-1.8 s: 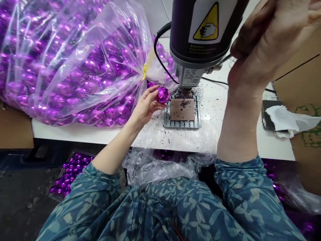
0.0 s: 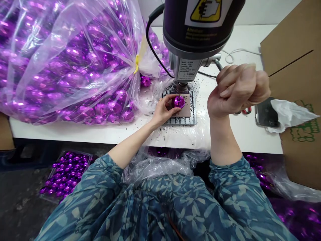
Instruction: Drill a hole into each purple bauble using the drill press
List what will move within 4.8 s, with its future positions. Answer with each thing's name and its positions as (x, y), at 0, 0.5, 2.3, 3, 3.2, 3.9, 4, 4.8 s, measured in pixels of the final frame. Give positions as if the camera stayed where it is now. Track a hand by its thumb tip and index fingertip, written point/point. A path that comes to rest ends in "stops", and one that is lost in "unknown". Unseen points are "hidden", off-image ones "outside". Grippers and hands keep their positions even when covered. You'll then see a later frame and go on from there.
drill press feed lever: (221, 69) (220, 72) (233, 44) (234, 43) (234, 45) (233, 46) (233, 45) (226, 66)
shiny purple bauble: (145, 81) (145, 81) hidden (168, 99) (172, 98) (179, 102) stops
right hand: (251, 68)/(226, 95) (245, 70)/(225, 93) outside outside outside outside outside (272, 49)/(229, 84)

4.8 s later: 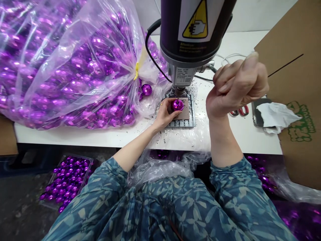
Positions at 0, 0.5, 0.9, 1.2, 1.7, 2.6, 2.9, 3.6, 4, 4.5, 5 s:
drill press feed lever: (217, 72) (213, 78) (225, 54) (225, 52) (225, 53) (224, 54) (225, 55) (219, 68) (215, 72) (214, 78) (223, 55)
shiny purple bauble: (178, 105) (177, 105) (177, 105) (164, 157) hidden hidden hidden hidden hidden hidden hidden
shiny purple bauble: (146, 90) (146, 90) (146, 90) (146, 90) (151, 87) (174, 102) (178, 106) (178, 105) (177, 105) (178, 105) (164, 148)
left hand: (181, 111)/(176, 100) (181, 111)/(176, 100) (181, 110)/(176, 100) (173, 144)/(171, 137) (151, 94)/(151, 85) (177, 107)/(171, 98) (179, 113)/(176, 100) (180, 112)/(176, 99) (180, 112)/(176, 100) (181, 112)/(176, 100) (177, 146)/(171, 137)
right hand: (254, 59)/(223, 88) (227, 85)/(218, 102) outside/(259, 15) outside/(260, 3) outside/(262, 6) outside/(261, 6) outside/(261, 9) (252, 22)/(221, 33) (249, 68)/(223, 92) (237, 80)/(224, 101) outside/(245, 2)

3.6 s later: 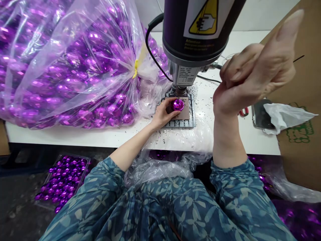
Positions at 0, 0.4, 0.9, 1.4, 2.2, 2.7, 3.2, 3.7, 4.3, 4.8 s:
drill press feed lever: (223, 68) (220, 73) (217, 78) (229, 54) (229, 53) (229, 57) (230, 57) (225, 66) (219, 74) (218, 76)
shiny purple bauble: (178, 105) (178, 105) (178, 105) (164, 150) hidden hidden hidden hidden hidden hidden
shiny purple bauble: hidden hidden hidden hidden (150, 88) (171, 101) (178, 105) stops
left hand: (180, 112)/(176, 99) (180, 112)/(176, 99) (181, 112)/(176, 100) (177, 147)/(171, 137) (151, 91)/(149, 82) (171, 102)/(168, 93) (180, 112)/(177, 99) stops
right hand: (261, 19)/(227, 31) (258, 69)/(226, 93) (242, 81)/(226, 103) outside unknown

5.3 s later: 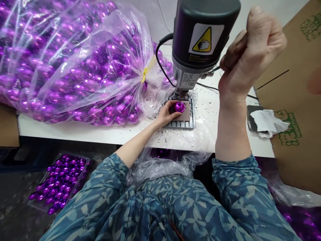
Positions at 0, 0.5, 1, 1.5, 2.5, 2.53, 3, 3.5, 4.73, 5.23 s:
drill press feed lever: (223, 66) (214, 81) (212, 85) (223, 65) (223, 65) (222, 65) (222, 65) (222, 67) (218, 75) (214, 80)
shiny purple bauble: (180, 107) (180, 108) (179, 108) (174, 111) hidden hidden hidden hidden hidden hidden
shiny purple bauble: hidden hidden hidden hidden hidden hidden (165, 105) (172, 103) (180, 108) (179, 108)
left hand: (182, 114)/(178, 103) (182, 114)/(178, 103) (182, 114)/(178, 103) (181, 117)/(176, 108) (155, 96)/(156, 89) (155, 97)/(156, 89) (161, 100)/(162, 99) (173, 106)/(168, 99) (182, 114)/(178, 103) (182, 114)/(178, 103)
right hand: (260, 7)/(237, 46) (233, 79)/(221, 98) (219, 95)/(210, 104) (254, 10)/(249, 39) (264, 3)/(252, 44) (263, 3)/(252, 44) (264, 5)/(250, 42) (263, 10)/(251, 41) (247, 50)/(222, 48) (238, 78)/(219, 91)

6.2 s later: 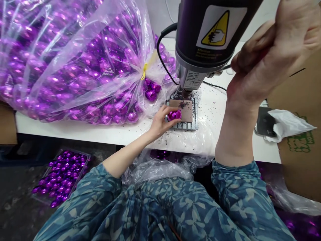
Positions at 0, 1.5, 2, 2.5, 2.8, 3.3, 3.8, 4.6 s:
drill press feed lever: (234, 66) (233, 67) (234, 68) (230, 75) (226, 79) (222, 84) (234, 63) (234, 63)
shiny purple bauble: (151, 95) (174, 106) (179, 108) (182, 108) (182, 107) (182, 108) (174, 117) hidden
left hand: (181, 121)/(178, 112) (175, 107)/(173, 101) (182, 113)/(181, 102) (185, 114)/(180, 103) (185, 113)/(180, 102) (186, 113)/(180, 103) (181, 125)/(176, 117) (161, 88)/(159, 83)
right hand: outside/(269, 38) outside/(265, 42) (290, 5)/(263, 36) (286, 40)/(243, 73) (267, 61)/(233, 91) (235, 93)/(226, 108) outside/(275, 28) outside/(275, 32)

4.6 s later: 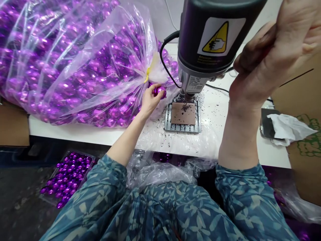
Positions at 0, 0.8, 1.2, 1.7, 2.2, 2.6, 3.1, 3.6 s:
drill press feed lever: (236, 67) (236, 69) (236, 70) (230, 81) (226, 85) (230, 81) (236, 69) hidden
shiny purple bauble: (160, 92) (182, 108) (184, 110) (184, 110) (184, 110) (184, 110) (164, 160) hidden
left hand: (164, 91)/(161, 86) (184, 114)/(181, 103) (186, 115)/(183, 106) (187, 115)/(182, 106) (187, 116)/(183, 106) (188, 115)/(182, 106) (175, 146)/(169, 146) (159, 92)/(160, 87)
right hand: outside/(277, 37) outside/(276, 39) (293, 2)/(271, 43) (271, 69)/(255, 58) (252, 89)/(234, 106) (271, 63)/(237, 94) outside/(273, 43) unknown

